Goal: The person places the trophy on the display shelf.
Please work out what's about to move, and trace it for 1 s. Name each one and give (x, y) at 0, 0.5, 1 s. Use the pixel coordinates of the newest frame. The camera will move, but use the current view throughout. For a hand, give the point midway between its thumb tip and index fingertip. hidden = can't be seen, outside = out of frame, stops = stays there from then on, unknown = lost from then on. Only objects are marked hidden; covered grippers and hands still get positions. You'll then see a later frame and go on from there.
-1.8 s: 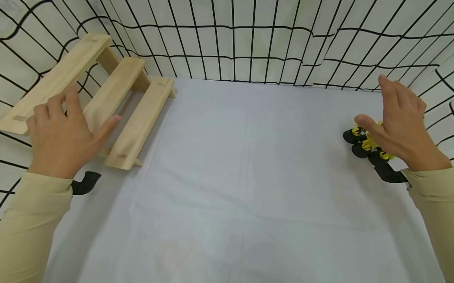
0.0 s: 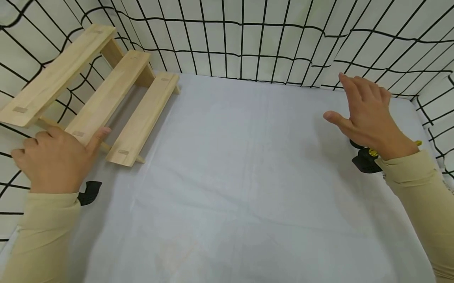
left hand: (73, 138) (68, 127) (69, 131)
right hand: (322, 94) (318, 94) (305, 87)

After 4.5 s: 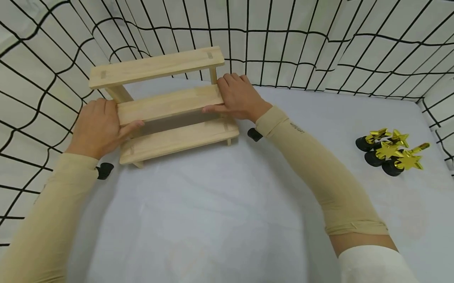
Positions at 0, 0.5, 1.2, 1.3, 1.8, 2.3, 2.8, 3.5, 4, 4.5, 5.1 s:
three-tier wooden display shelf: (170, 103) (190, 102) (227, 101) (233, 102) (258, 105) (266, 108) stops
left hand: (120, 119) (139, 113) (176, 107) (183, 106) (207, 108) (214, 110) (214, 111) (214, 111) (215, 111) (212, 110) (211, 109)
right hand: (205, 101) (225, 103) (260, 108) (267, 109) (292, 115) (297, 116) (296, 116) (295, 116) (297, 115) (312, 108) (382, 95)

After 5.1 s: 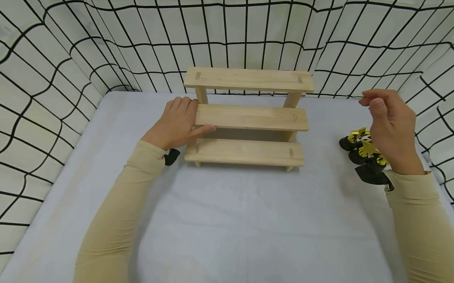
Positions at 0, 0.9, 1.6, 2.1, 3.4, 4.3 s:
right hand: (354, 97) (419, 114) (406, 126) (403, 133) (381, 144) (381, 146)

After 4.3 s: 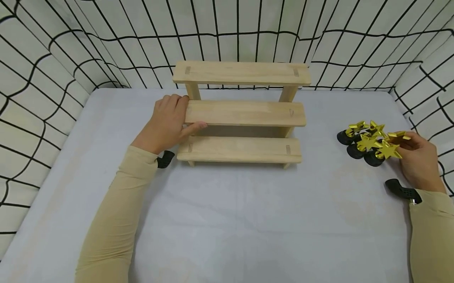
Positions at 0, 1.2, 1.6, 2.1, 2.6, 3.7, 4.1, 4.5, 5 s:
gold star trophy with black base: (392, 140) (392, 140) (392, 140) (393, 139) (393, 138) (394, 136) (394, 137) (397, 135) (404, 131)
right hand: (379, 140) (378, 141) (377, 143) (380, 139) (380, 138) (382, 137) (382, 136) (384, 135) (389, 129)

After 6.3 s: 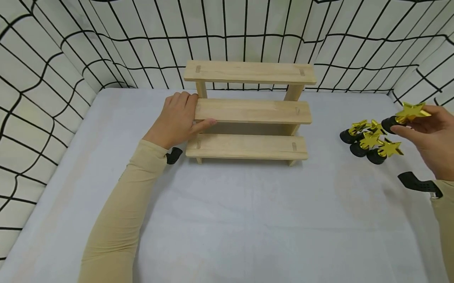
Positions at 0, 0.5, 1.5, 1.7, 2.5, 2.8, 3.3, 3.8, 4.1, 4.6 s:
gold star trophy with black base: (404, 117) (395, 116) (363, 117) (354, 119) (324, 127) (315, 128) (300, 130) (283, 135) (274, 137) (263, 138)
right hand: (391, 117) (382, 117) (350, 122) (342, 124) (314, 131) (304, 133) (290, 135) (273, 141) (265, 142) (255, 142)

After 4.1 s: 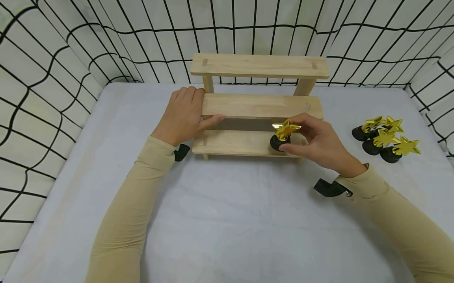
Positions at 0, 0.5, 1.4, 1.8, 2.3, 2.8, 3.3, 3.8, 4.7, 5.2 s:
gold star trophy with black base: (284, 134) (272, 135) (243, 140) (234, 140) (225, 138) (218, 138) stops
right hand: (274, 139) (264, 139) (233, 142) (223, 142) (214, 141) (208, 141) (208, 140) (214, 138) (268, 120) (306, 111)

